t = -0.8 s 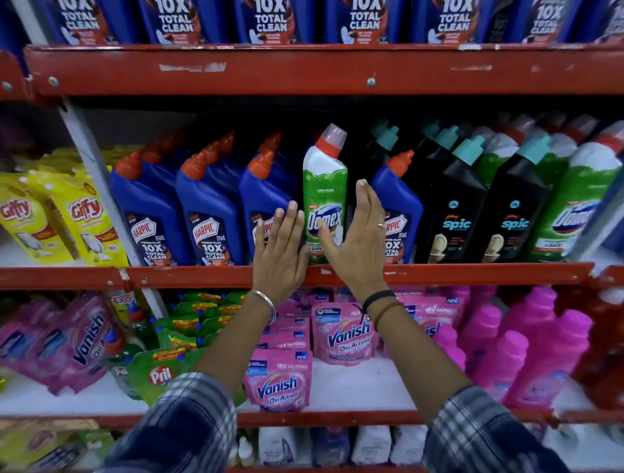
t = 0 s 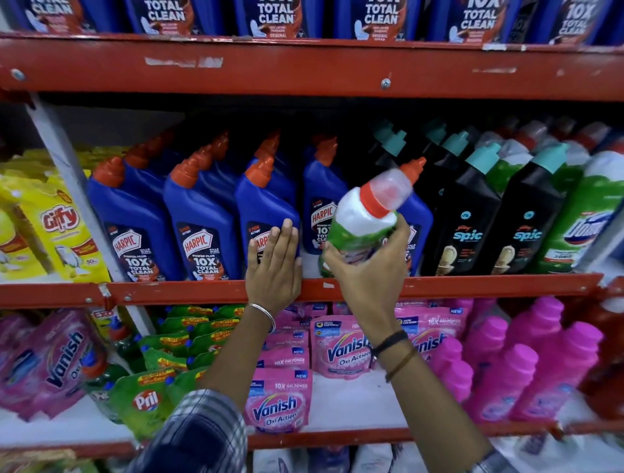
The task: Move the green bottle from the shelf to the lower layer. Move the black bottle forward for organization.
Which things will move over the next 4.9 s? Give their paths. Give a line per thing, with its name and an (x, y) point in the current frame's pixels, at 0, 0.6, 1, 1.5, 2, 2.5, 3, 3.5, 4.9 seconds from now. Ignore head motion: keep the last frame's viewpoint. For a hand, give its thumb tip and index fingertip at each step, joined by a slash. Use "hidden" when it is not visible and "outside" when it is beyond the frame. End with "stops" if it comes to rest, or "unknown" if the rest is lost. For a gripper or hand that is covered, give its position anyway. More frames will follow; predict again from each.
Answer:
green Domex bottle: (363, 224) (371, 339) (364, 366) (362, 368) (359, 375) stops
blue Harpic bottle: (414, 216) (414, 216) (414, 216) (414, 216) (401, 222) (362, 222) (337, 220) stops
black Spic bottle: (527, 216) (527, 216) (527, 216) (527, 216) (527, 216) (527, 216) (527, 216) (527, 216) (525, 200)
right hand: (325, 243)/(380, 210) (344, 351)/(388, 323) (344, 380)/(376, 356) (339, 378)/(377, 357) (363, 254)/(423, 240) (333, 254)/(388, 233) (306, 250)/(366, 231) (420, 233)/(450, 229) (456, 231)/(530, 215)

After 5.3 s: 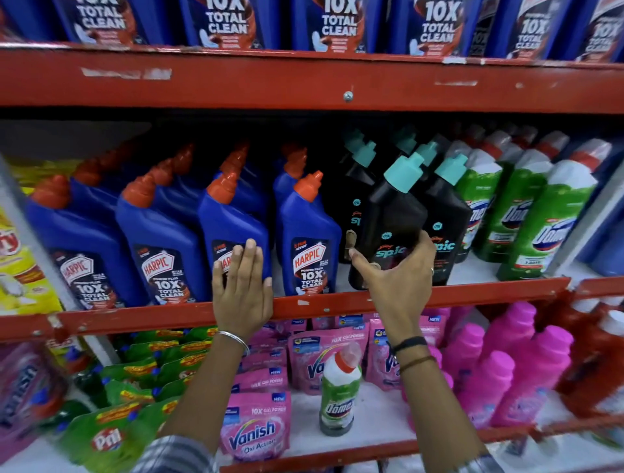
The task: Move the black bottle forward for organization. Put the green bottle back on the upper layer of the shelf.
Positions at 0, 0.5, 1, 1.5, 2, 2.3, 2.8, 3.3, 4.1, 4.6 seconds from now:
green Domex bottle: (340, 391) (340, 391) (340, 391) (341, 385) (397, 356) (493, 276) (524, 208) (500, 217) (511, 219) (511, 219)
black Spic bottle: (392, 226) (376, 225) stops
left hand: (265, 274)/(253, 245) (266, 275)/(254, 245) (265, 274)/(254, 244) (266, 275)/(253, 246) (264, 276)/(251, 246) (263, 275)/(250, 246) (264, 275)/(251, 245) (264, 274)/(251, 244) (315, 195)/(298, 174) (312, 195)/(296, 170)
right hand: (354, 249)/(417, 228) (346, 251)/(405, 238) (336, 372)/(372, 358) (320, 403)/(350, 388) (377, 377)/(405, 348) (461, 294)/(498, 278) (493, 219)/(544, 210) (474, 225)/(521, 216) (370, 183)/(387, 171) (366, 179)/(381, 196)

